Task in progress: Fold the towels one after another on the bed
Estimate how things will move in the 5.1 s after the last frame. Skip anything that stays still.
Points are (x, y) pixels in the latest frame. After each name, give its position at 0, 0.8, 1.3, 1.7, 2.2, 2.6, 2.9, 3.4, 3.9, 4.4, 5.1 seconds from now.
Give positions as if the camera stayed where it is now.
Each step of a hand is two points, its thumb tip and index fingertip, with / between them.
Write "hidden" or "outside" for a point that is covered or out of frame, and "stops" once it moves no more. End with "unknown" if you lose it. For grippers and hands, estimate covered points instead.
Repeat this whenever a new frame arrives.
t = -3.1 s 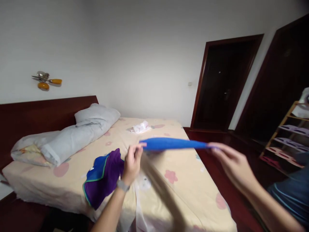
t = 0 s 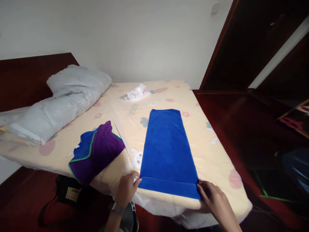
plain blue towel: (168, 151) (166, 151) (167, 148) (167, 146) (167, 146) (168, 147) (167, 150) (168, 150) (167, 146) (167, 144) (167, 151)
left hand: (140, 179)/(140, 180) (141, 191)/(149, 183) (139, 180)/(142, 178) (144, 174)/(143, 170) (142, 170)/(142, 170) (143, 170)/(142, 172) (143, 172)/(142, 173) (143, 181)/(147, 178) (139, 178)/(146, 171) (142, 166)/(143, 167) (142, 170)/(142, 165)
right hand: (199, 186)/(199, 185) (199, 199)/(191, 189) (200, 188)/(197, 183) (198, 180)/(197, 177) (199, 179)/(197, 177) (200, 178)/(198, 176) (197, 180)/(198, 177) (197, 192)/(193, 181) (197, 177)/(196, 174) (199, 171)/(197, 171) (199, 178)/(201, 176)

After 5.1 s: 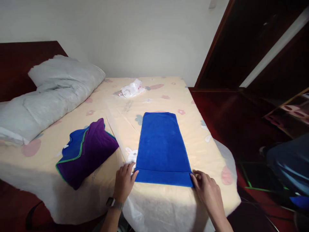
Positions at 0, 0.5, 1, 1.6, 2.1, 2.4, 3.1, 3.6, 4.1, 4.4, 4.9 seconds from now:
plain blue towel: (162, 150) (162, 150) (163, 145) (163, 154) (163, 148) (164, 157) (165, 156) (164, 150) (165, 161) stops
left hand: (136, 170)/(136, 165) (134, 179)/(143, 169) (136, 167)/(137, 164) (139, 179)/(143, 172) (137, 172)/(140, 167) (138, 172)/(138, 167) (136, 183)/(144, 173) (140, 165)/(139, 163) (137, 170)/(135, 176) (138, 169)/(135, 174) (138, 171)/(137, 168)
right hand: (193, 175)/(195, 173) (191, 185)/(187, 174) (195, 172)/(192, 169) (196, 185)/(192, 176) (194, 176)/(192, 171) (196, 179)/(194, 176) (194, 187)/(190, 176) (191, 173)/(192, 167) (195, 179)/(193, 176) (193, 171)/(193, 171) (193, 174)/(195, 174)

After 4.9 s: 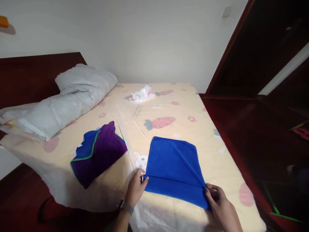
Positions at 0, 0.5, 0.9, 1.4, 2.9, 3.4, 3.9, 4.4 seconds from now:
plain blue towel: (174, 171) (173, 170) (173, 164) (173, 161) (174, 163) (176, 168) (178, 177) (177, 173)
left hand: (146, 176)/(145, 174) (142, 187)/(150, 177) (147, 170)/(147, 171) (147, 164)/(142, 173) (149, 165)/(147, 162) (151, 166)/(148, 171) (150, 174)/(150, 169) (152, 173)/(152, 168)
right hand: (205, 188)/(207, 187) (203, 202)/(199, 189) (205, 186)/(204, 178) (204, 178)/(202, 177) (206, 175)/(205, 171) (204, 181)/(206, 176) (212, 191)/(208, 183) (209, 188)/(207, 178)

